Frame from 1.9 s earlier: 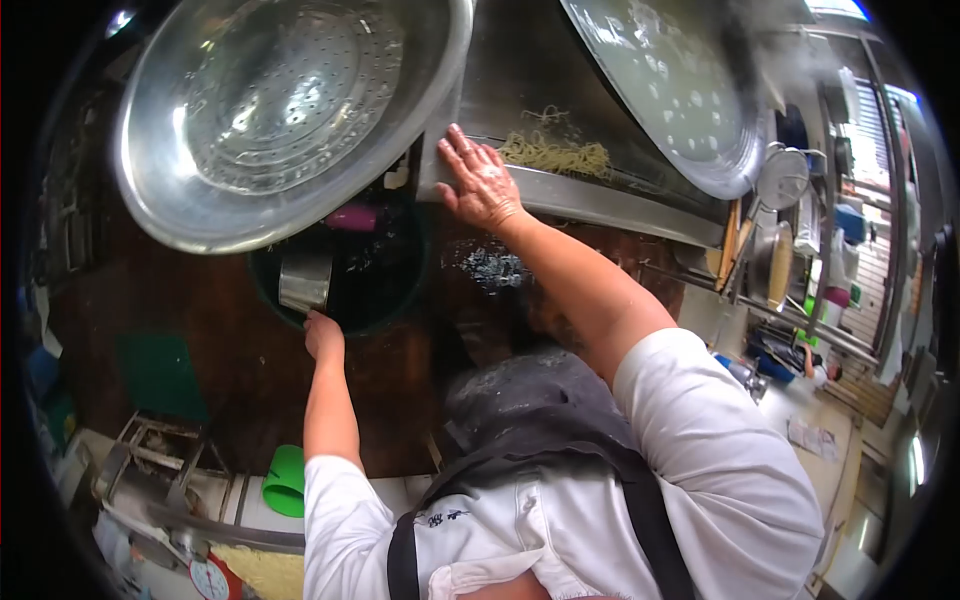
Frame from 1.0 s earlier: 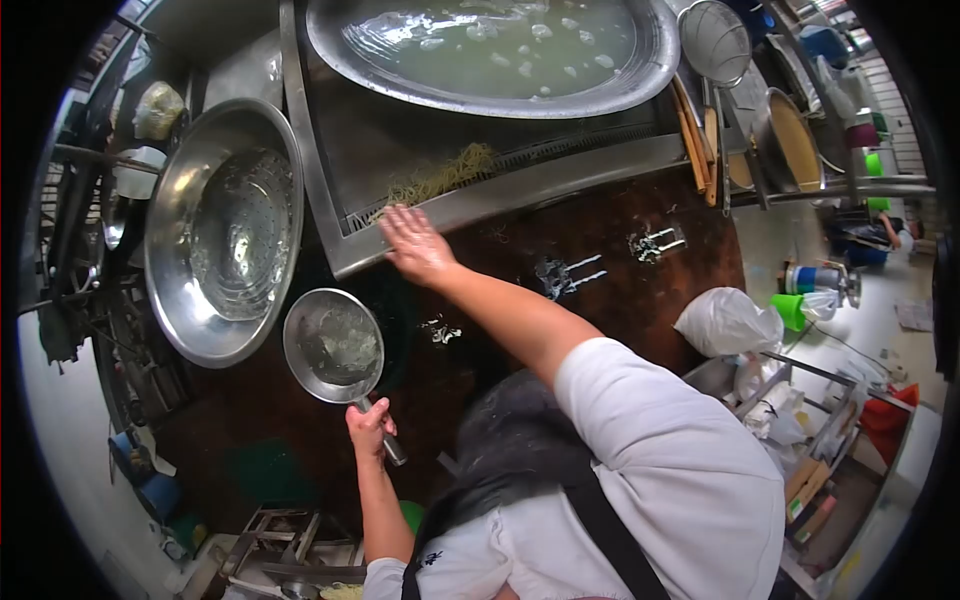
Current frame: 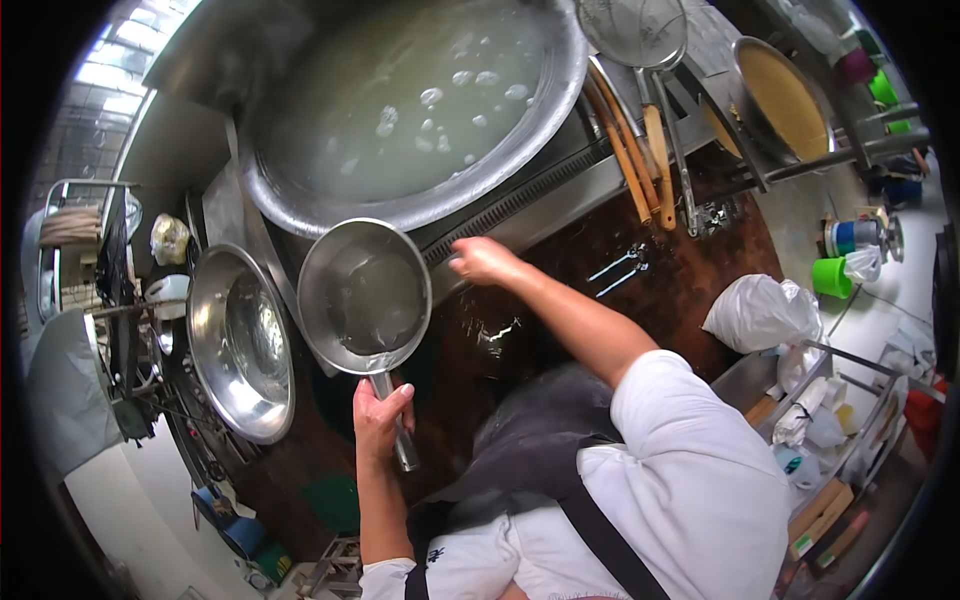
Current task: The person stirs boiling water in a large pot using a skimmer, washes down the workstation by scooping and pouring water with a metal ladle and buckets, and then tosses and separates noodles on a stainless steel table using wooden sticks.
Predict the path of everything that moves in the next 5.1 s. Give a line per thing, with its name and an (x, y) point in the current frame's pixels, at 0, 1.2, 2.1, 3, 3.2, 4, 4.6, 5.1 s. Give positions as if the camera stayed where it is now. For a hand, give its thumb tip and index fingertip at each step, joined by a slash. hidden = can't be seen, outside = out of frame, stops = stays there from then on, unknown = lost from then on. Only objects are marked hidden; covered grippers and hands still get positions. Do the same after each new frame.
steel ladle with handle: (365, 297) outside (362, 120) (360, 424) (371, 418) (319, 442) (264, 331) (252, 293)
left hand: (412, 386)/(402, 380) (567, 53)/(557, 51) (386, 216)/(368, 208) (378, 437)/(380, 440) (384, 423)/(388, 426) (353, 474)/(352, 472) (297, 367)/(297, 369) (280, 326)/(275, 330)
right hand: (451, 263)/(455, 247) (593, 52)/(596, 55) (574, 168)/(579, 153) (348, 342)/(334, 322) (349, 341)/(336, 320) (395, 279)/(395, 265) (350, 282)/(357, 268) (407, 279)/(408, 274)

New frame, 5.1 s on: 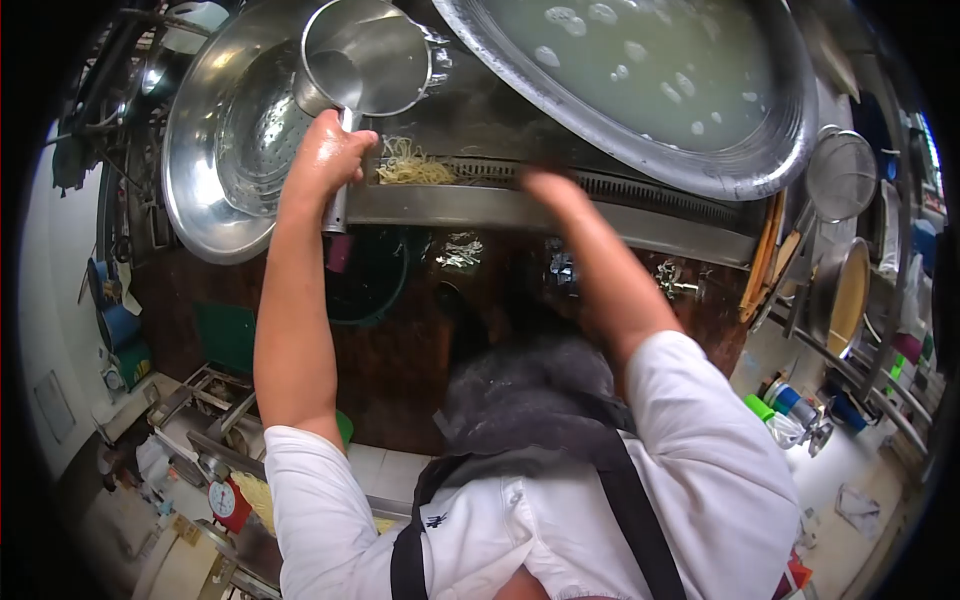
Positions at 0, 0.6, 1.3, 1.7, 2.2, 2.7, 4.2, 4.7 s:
steel ladle with handle: (365, 60) (368, 66) (228, 233) (316, 304) (321, 281) (326, 282) (346, 263) (352, 263)
clump of noodle scraps: (413, 167) (413, 169) (405, 166) (379, 177) (359, 174) (337, 277) (357, 264) (366, 263)
left hand: (374, 133)/(355, 131) (370, 126)/(360, 125) (299, 269)/(290, 268) (366, 363)/(359, 364) (358, 344)/(349, 345) (367, 339)/(359, 346) (385, 327)/(375, 331) (392, 322)/(383, 332)
right hand: (515, 177)/(514, 170) (442, 177)/(440, 175) (445, 166)/(467, 159) (354, 193)/(379, 172) (326, 163)/(335, 171) (392, 192)/(412, 183) (336, 196)/(339, 208) (440, 172)/(453, 190)

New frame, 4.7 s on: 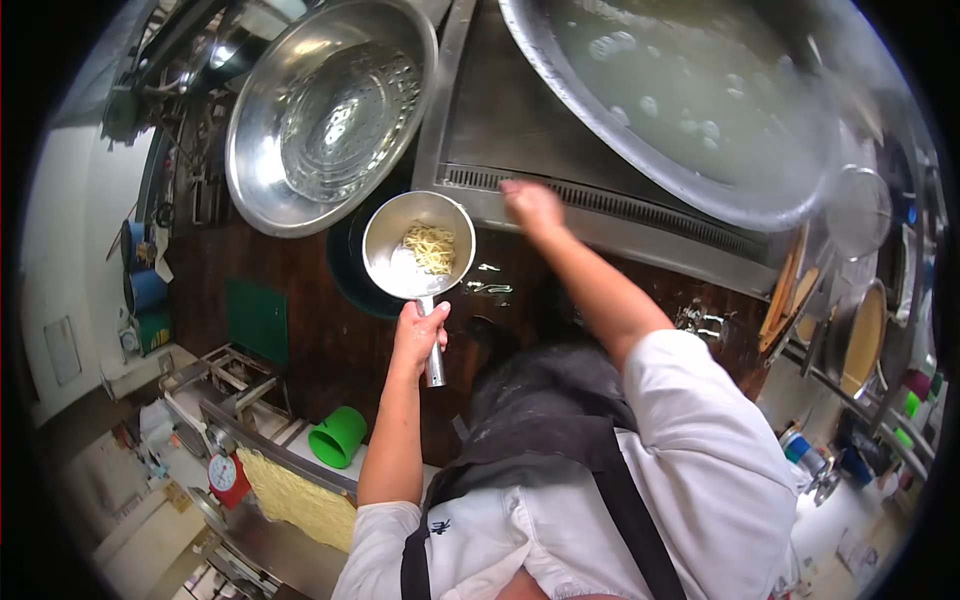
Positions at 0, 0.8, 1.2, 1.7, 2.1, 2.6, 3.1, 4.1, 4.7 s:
steel ladle with handle: (418, 246) (326, 291) (252, 316) (196, 227) (183, 226) (374, 253) (402, 250) (350, 231) (366, 127)
clump of noodle scraps: (429, 249) (344, 277) (265, 312) hidden hidden hidden hidden hidden hidden
left hand: (448, 305)/(437, 313) (353, 332)/(364, 330) (270, 318)/(273, 320) (223, 227)/(217, 227) (220, 222)/(216, 226) (388, 281)/(388, 281) (400, 293)/(397, 290) (373, 316)/(367, 301) (371, 198)/(355, 203)
right hand: (504, 180)/(512, 199) (435, 223)/(423, 188) (449, 230)/(442, 175) (456, 230)/(447, 173) (464, 213)/(457, 172) (462, 218)/(450, 172) (454, 208)/(449, 171) (537, 205)/(551, 205) (539, 204)/(549, 204)

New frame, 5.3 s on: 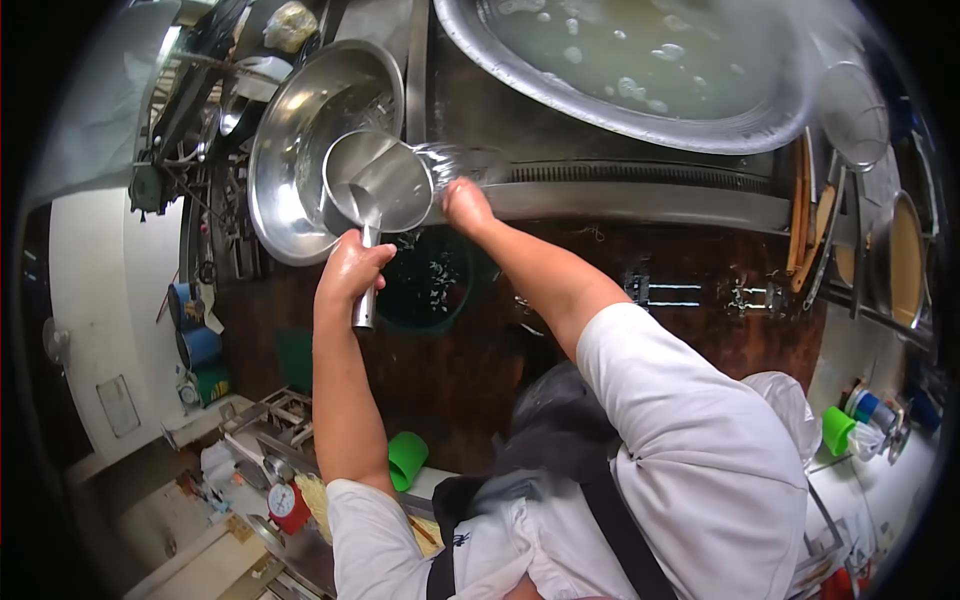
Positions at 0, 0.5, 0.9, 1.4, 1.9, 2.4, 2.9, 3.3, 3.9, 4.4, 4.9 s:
steel ladle with handle: (377, 183) (413, 160) (308, 293) (388, 291) (429, 257) (390, 281) (496, 240) (587, 204) (433, 198) (416, 179) (338, 324)
left hand: (391, 247)/(374, 254) (425, 242)/(413, 231) (348, 332)/(345, 335) (410, 319)/(407, 318) (448, 277)/(439, 275) (413, 323)/(410, 320) (511, 324)/(496, 315) (582, 278)/(577, 266) (451, 252)/(443, 257) (457, 238)/(445, 237) (377, 350)/(377, 356)
right hand: (451, 201)/(450, 197) (456, 205)/(464, 191) (694, 188)/(706, 183) (417, 213)/(426, 180) (487, 197)/(493, 177) (492, 198)/(500, 180) (540, 197)/(542, 184) (733, 198)/(740, 187) (696, 191)/(702, 184) (694, 192)/(700, 184) (447, 205)/(461, 189)

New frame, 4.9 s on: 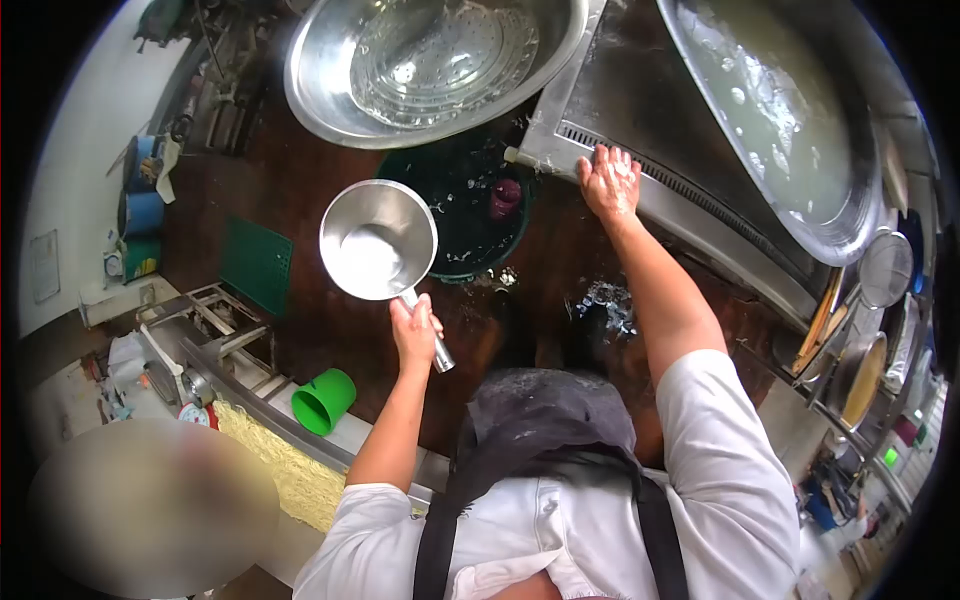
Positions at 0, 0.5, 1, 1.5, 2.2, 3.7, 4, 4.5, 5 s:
steel ladle with handle: (378, 240) (428, 204) (460, 220) (475, 222) (818, 61) (386, 317) (404, 252) (427, 260) (434, 226)
left hand: (425, 293)/(417, 299) (423, 235)/(419, 235) (437, 267)/(436, 256) (487, 325)/(472, 305) (790, 121)/(783, 116) (413, 358)/(415, 360) (431, 306)/(417, 294) (437, 293)/(434, 300) (437, 268)/(435, 263)
right hand: (586, 162)/(603, 154) (579, 156)/(592, 144) (579, 157)/(594, 143) (599, 177)/(607, 149) (802, 227)/(809, 208) (716, 267)/(729, 232) (605, 213)/(620, 157) (625, 179)/(637, 158) (592, 197)/(607, 142)

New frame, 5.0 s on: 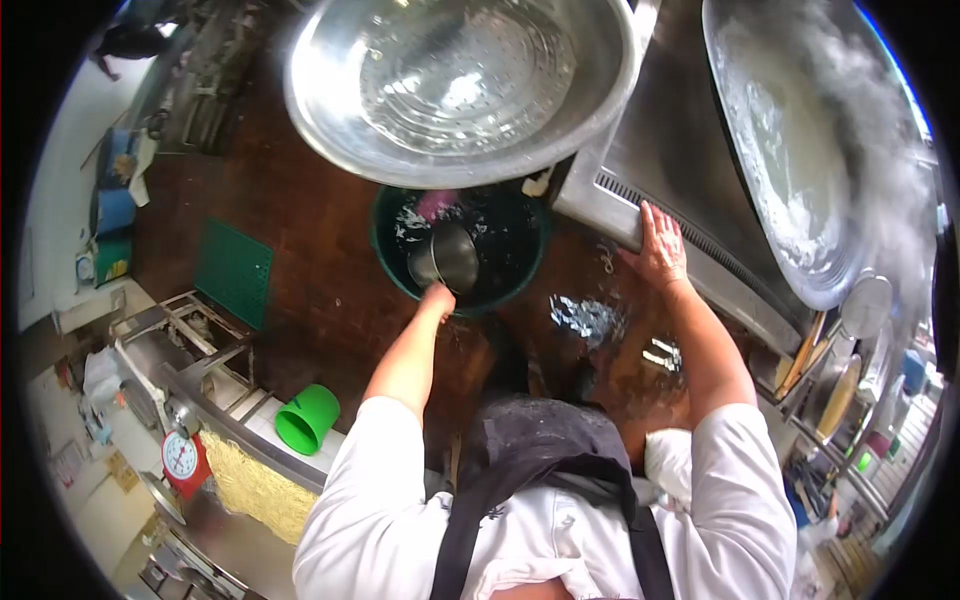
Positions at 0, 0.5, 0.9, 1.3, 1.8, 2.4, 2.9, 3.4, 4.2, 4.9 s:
steel ladle with handle: (444, 258) (497, 237) (486, 243) (494, 278) (723, 326) (900, 166) hidden (503, 298) (506, 241) (497, 264)
left hand: (448, 304)/(444, 296) (487, 265)/(483, 263) (473, 301)/(472, 285) (513, 347)/(497, 337) (683, 410)/(671, 389) (880, 199)/(873, 174) unknown
right hand: (624, 252)/(647, 200) (626, 247)/(644, 200) (627, 249)/(648, 201) (629, 317)/(622, 271) (736, 414)/(734, 388) (762, 449)/(764, 432) (753, 436)/(757, 416) (631, 263)/(652, 217) (610, 241)/(630, 193) (622, 249)/(645, 205)

